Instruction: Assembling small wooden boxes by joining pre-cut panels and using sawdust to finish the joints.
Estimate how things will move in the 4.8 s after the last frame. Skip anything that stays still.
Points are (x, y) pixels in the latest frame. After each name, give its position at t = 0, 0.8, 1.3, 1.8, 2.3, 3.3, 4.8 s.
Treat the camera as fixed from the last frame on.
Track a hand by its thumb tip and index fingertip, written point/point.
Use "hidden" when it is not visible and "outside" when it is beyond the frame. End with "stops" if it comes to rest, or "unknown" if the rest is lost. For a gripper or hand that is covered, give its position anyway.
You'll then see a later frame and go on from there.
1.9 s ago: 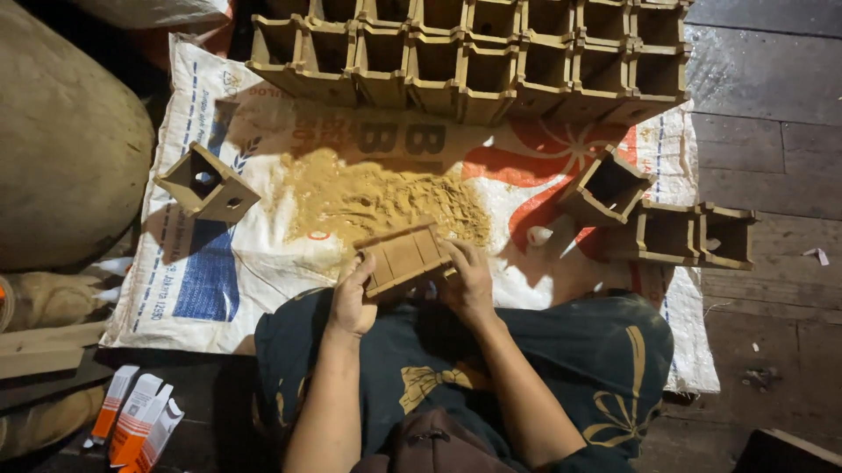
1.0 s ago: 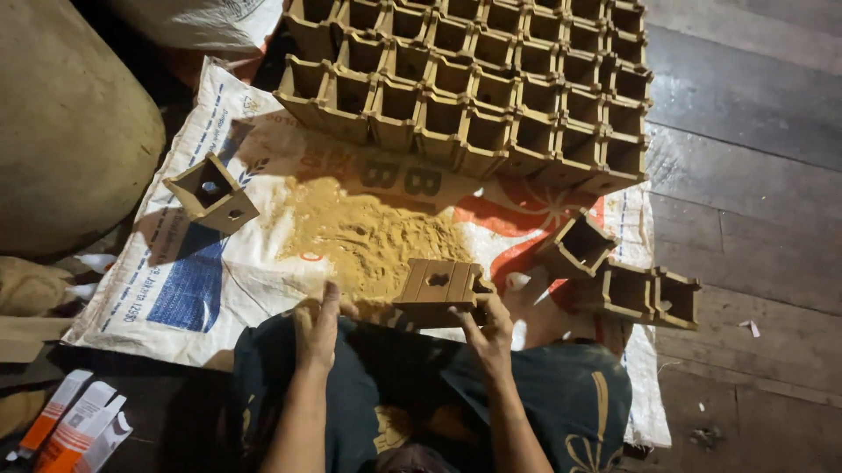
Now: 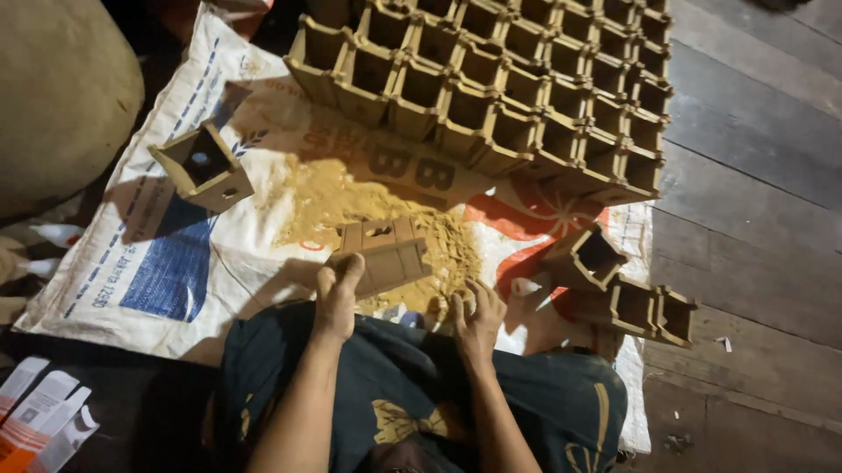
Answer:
small wooden box with grooved sides: (384, 255) (406, 266) (354, 248) (388, 267) (403, 273) (377, 260) (402, 272)
left hand: (362, 254)/(356, 277) (373, 278)/(367, 296) (340, 253)/(337, 265) (367, 275)/(362, 267) (376, 291)/(371, 279) (368, 271)/(361, 265) (383, 286)/(375, 285)
right hand: (454, 296)/(466, 281) (430, 292)/(429, 297) (436, 269)/(446, 253) (433, 261)/(435, 260) (438, 271)/(451, 264) (417, 248)/(414, 234) (429, 272)/(445, 260)

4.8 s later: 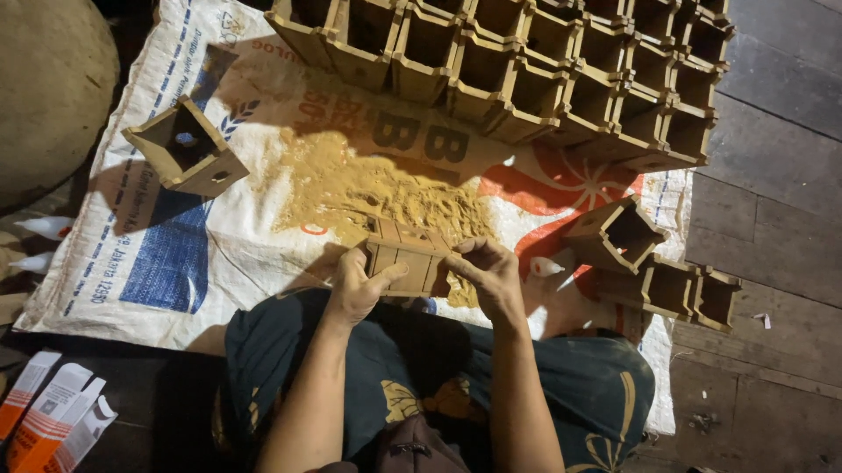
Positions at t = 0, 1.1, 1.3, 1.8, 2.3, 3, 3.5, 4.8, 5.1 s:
small wooden box with grooved sides: (409, 260) (408, 266) (407, 265) (380, 245) (374, 241) (404, 261) stops
left hand: (389, 274)/(382, 271) (390, 275)/(383, 264) (386, 273)/(381, 261) (383, 254)/(372, 242) (384, 244)/(368, 232) (394, 274)/(379, 271) (395, 276)/(386, 268) (399, 275)/(386, 258) (413, 275)/(397, 260)
right hand: (438, 263)/(456, 248) (445, 258)/(455, 251) (446, 251)/(451, 245) (460, 245)/(462, 227) (417, 233)/(422, 236) (429, 262)/(445, 244) (431, 256)/(448, 248) (455, 255)/(457, 255) (439, 250)/(451, 248)

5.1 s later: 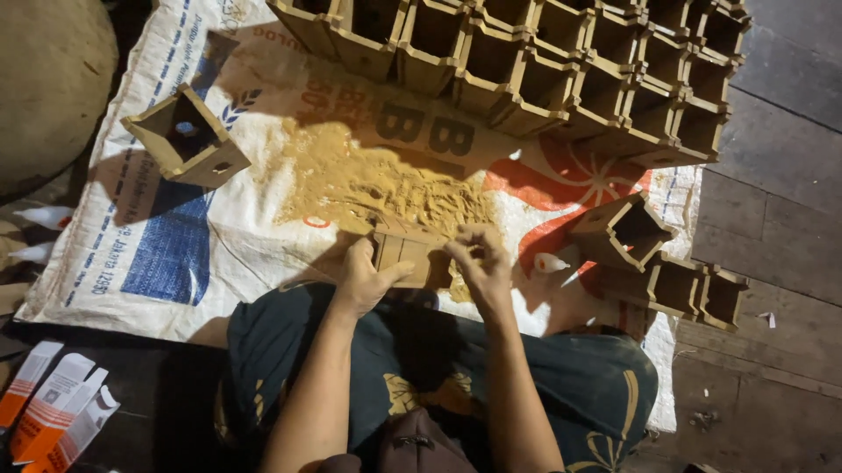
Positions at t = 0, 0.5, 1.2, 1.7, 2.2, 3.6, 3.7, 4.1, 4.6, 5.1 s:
small wooden box with grooved sides: (412, 256) (418, 261) (375, 230) (414, 250) (410, 248) (388, 229) (384, 225) (415, 237) (424, 251) (424, 254)
left hand: (415, 269)/(399, 255) (406, 278)/(397, 267) (394, 246)/(377, 231) (405, 271)/(389, 263) (403, 265)/(395, 251) (405, 244)/(386, 215) (380, 247)/(345, 225) (406, 267)/(391, 240) (415, 274)/(414, 228) (426, 283)/(424, 233)
right hand: (442, 245)/(455, 243) (430, 266)/(448, 242) (426, 238)/(428, 228) (440, 239)/(443, 235) (402, 271)/(408, 226) (458, 270)/(476, 250) (453, 278)/(470, 248) (455, 242)/(462, 229) (401, 250)/(408, 226) (397, 274)/(398, 229)

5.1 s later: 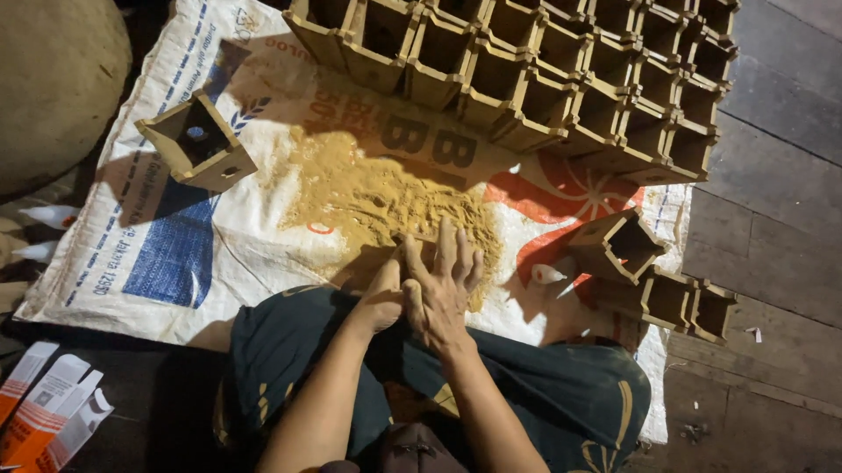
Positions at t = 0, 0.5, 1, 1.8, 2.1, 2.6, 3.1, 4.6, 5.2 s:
left hand: (431, 292)/(429, 243) (417, 296)/(420, 268) (428, 294)/(428, 260) (429, 304)/(425, 259) (437, 317)/(429, 269) (430, 311)/(421, 256) (423, 289)/(407, 258) (416, 281)/(401, 252) (406, 296)/(420, 252)
right hand: (403, 282)/(405, 238) (403, 287)/(407, 244) (457, 266)/(486, 229) (445, 279)/(462, 245) (430, 285)/(463, 244) (450, 250)/(475, 235) (461, 276)/(464, 273) (462, 279)/(469, 263) (423, 238)/(439, 234)

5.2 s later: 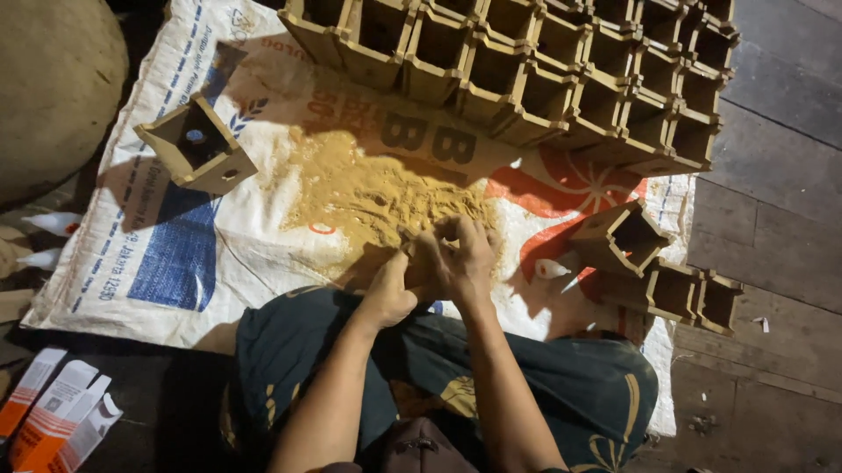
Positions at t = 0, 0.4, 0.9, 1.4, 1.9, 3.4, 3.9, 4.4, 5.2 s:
small wooden box with grooved sides: (432, 264) (430, 259) (433, 262) (438, 268) (435, 269) (439, 266) (436, 267) (432, 264) (409, 244)
left hand: (408, 295)/(421, 250) (420, 285)/(407, 258) (425, 289)/(412, 264) (435, 295)/(428, 257) (424, 296)/(416, 259) (418, 301)/(428, 261) (430, 291)/(418, 251) (429, 290)/(418, 249) (412, 271)/(392, 237)
right hand: (424, 236)/(439, 232) (486, 240)/(487, 239) (489, 265)/(496, 266) (476, 265)/(486, 262) (480, 264)/(502, 241) (440, 242)/(445, 226) (491, 250)/(490, 248) (492, 261)/(496, 262) (453, 274)/(450, 262)

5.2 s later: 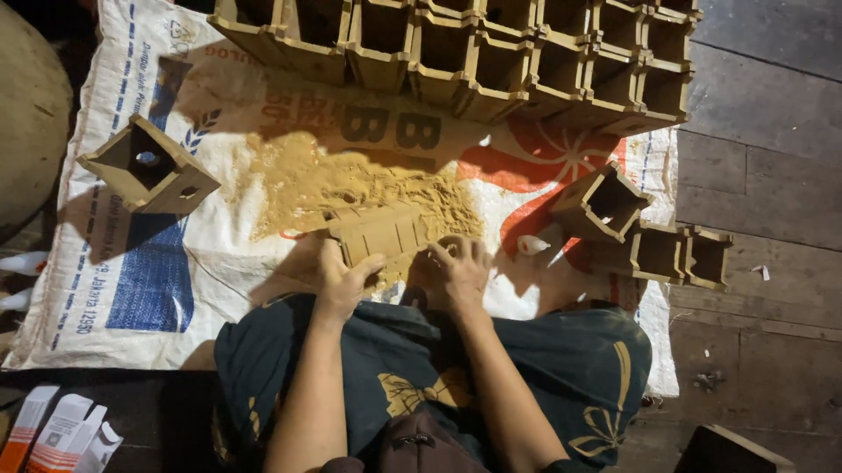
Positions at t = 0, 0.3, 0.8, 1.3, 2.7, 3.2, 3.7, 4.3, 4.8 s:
small wooden box with grooved sides: (379, 235) (391, 246) (405, 256) (400, 251) (407, 258) stops
left hand: (385, 263)/(361, 231) (394, 271)/(376, 234) (403, 280)/(392, 240) (400, 274)/(382, 242) (402, 284)/(387, 247) (407, 288)/(394, 247) (407, 284)/(392, 244) (407, 287)/(395, 246) (400, 282)/(385, 244)
right hand: (431, 260)/(426, 248) (452, 248)/(453, 247) (452, 245)/(457, 232) (457, 256)/(459, 248) (448, 267)/(455, 261) (436, 246)/(446, 241) (465, 257)/(464, 244) (445, 253)/(456, 245) (464, 254)/(467, 247)

